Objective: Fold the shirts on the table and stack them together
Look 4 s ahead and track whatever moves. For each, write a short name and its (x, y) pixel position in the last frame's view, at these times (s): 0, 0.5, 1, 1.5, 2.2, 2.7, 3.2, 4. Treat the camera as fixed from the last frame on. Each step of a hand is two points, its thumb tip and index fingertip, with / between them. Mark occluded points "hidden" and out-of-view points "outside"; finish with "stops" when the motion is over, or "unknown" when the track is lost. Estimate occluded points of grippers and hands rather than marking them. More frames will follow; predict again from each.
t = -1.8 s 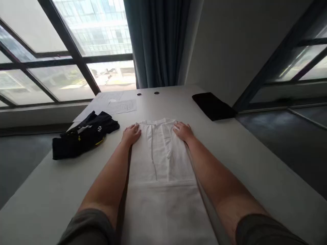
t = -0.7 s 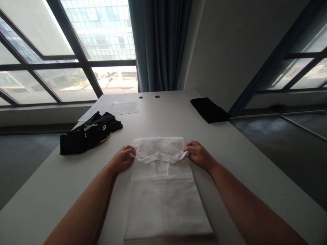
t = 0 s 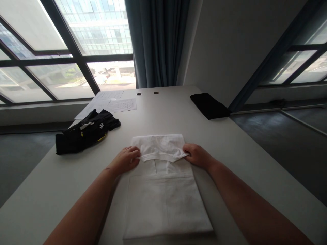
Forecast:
left hand: (137, 160)/(140, 159) (164, 159)/(171, 156) (171, 152)/(171, 153) (174, 164)/(175, 156) (163, 166)/(168, 154) (132, 158)/(135, 155) (131, 150)/(132, 153) (132, 163)/(135, 162)
right hand: (185, 155)/(187, 156) (180, 145)/(183, 148) (188, 149)/(188, 149) (184, 154)/(186, 156) (181, 146)/(178, 135) (156, 169)/(153, 167) (147, 166)/(142, 162) (150, 162)/(147, 162)

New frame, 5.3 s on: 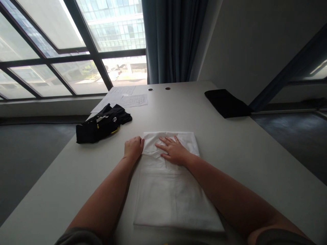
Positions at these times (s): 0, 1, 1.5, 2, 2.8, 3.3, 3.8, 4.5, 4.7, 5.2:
white shirt: (172, 177) (172, 176) (172, 175) (172, 175) (170, 175) (172, 175) (176, 187) (173, 170) (175, 174) (174, 171)
left hand: (142, 140)/(141, 143) (149, 144)/(149, 135) (146, 151)/(146, 141) (137, 164)/(141, 153) (138, 213)/(152, 199) (141, 207)/(152, 198) (135, 217)/(142, 206) (146, 158)/(142, 154) (159, 159)/(160, 151) (159, 159)/(158, 149)
right hand: (161, 155)/(155, 145) (182, 144)/(180, 135) (195, 142)/(195, 135) (201, 160)/(198, 152) (215, 222)/(196, 202) (209, 211)/(202, 201) (230, 224)/(227, 224) (204, 161)/(204, 152) (194, 162)/(190, 151) (189, 159)/(191, 149)

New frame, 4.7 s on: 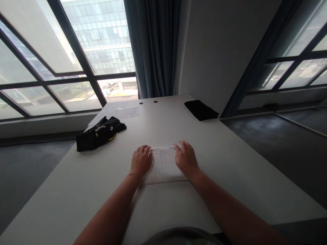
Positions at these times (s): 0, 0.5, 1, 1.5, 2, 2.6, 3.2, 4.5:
white shirt: (165, 165) (165, 165) (165, 167) (165, 167) (166, 168) (166, 168) (165, 169) (162, 188)
left hand: (150, 153)/(151, 148) (151, 155)/(150, 148) (143, 151)/(145, 152) (143, 150)/(145, 152) (141, 152)/(141, 153) (140, 152)/(140, 155) (139, 152)/(139, 154) (157, 163)/(153, 167)
right hand: (177, 152)/(174, 145) (175, 153)/(176, 145) (183, 146)/(181, 146) (181, 146)/(181, 147) (183, 146)/(184, 146) (184, 147)/(181, 147) (180, 148)/(182, 147) (170, 152)/(171, 153)

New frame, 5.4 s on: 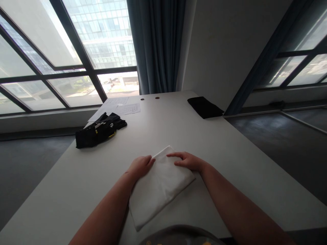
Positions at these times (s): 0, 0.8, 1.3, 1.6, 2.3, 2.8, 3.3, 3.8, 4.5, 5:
white shirt: (160, 185) (161, 186) (160, 185) (160, 184) (169, 178) (169, 170) (171, 155) (183, 102) (199, 103) (207, 104)
left hand: (154, 160)/(151, 165) (154, 160)/(151, 165) (154, 160)/(151, 164) (153, 160)/(156, 155) (155, 162)/(155, 162) (148, 157)/(147, 158) (143, 151)/(143, 155) stops
right hand: (174, 164)/(167, 156) (173, 163)/(166, 158) (173, 166)/(167, 160) (174, 163)/(168, 159) (181, 155)/(176, 151) (184, 157)/(177, 148) (185, 143)/(174, 134) (185, 90)/(181, 84) unknown

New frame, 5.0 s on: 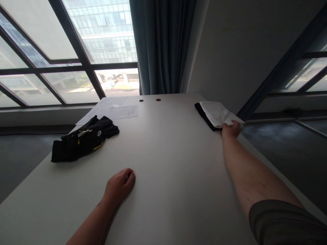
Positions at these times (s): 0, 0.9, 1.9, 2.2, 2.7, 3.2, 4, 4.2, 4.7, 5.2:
black shirt with yellow print: (83, 142) (83, 142) (81, 141) (82, 140) (81, 142) (132, 160) (145, 159) (144, 162) (147, 172) (149, 170)
left hand: (132, 174)/(132, 177) (125, 163)/(127, 162) (96, 143)/(90, 137) (98, 145)/(95, 140) (97, 144)/(92, 136) (145, 190)/(153, 182) (141, 177)/(146, 173) (141, 179)/(146, 176) (144, 182)/(147, 176) (145, 187)/(147, 181)
right hand: (226, 124)/(231, 119) (199, 143)/(203, 137) (177, 193)/(170, 177) unknown

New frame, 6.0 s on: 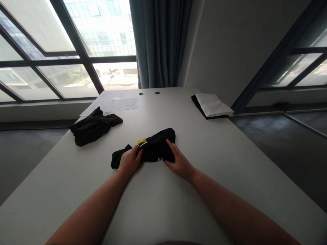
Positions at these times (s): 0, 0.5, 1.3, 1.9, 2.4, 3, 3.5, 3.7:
black shirt with yellow print: (151, 148) (151, 146) (154, 146) (150, 149) (152, 153) (148, 147) (149, 155) (150, 155)
left hand: (142, 150)/(141, 150) (135, 147)/(135, 146) (140, 154)/(145, 148) (148, 159)/(151, 148) (148, 164)/(148, 163) (128, 147)/(132, 140) (145, 164)/(154, 151) (144, 165)/(155, 157)
right hand: (167, 159)/(168, 139) (184, 140)/(184, 139) (185, 142)/(183, 141) (171, 175)/(164, 179) (171, 157)/(165, 153) (173, 154)/(170, 151) (164, 172)/(160, 165) (166, 175)/(157, 162)

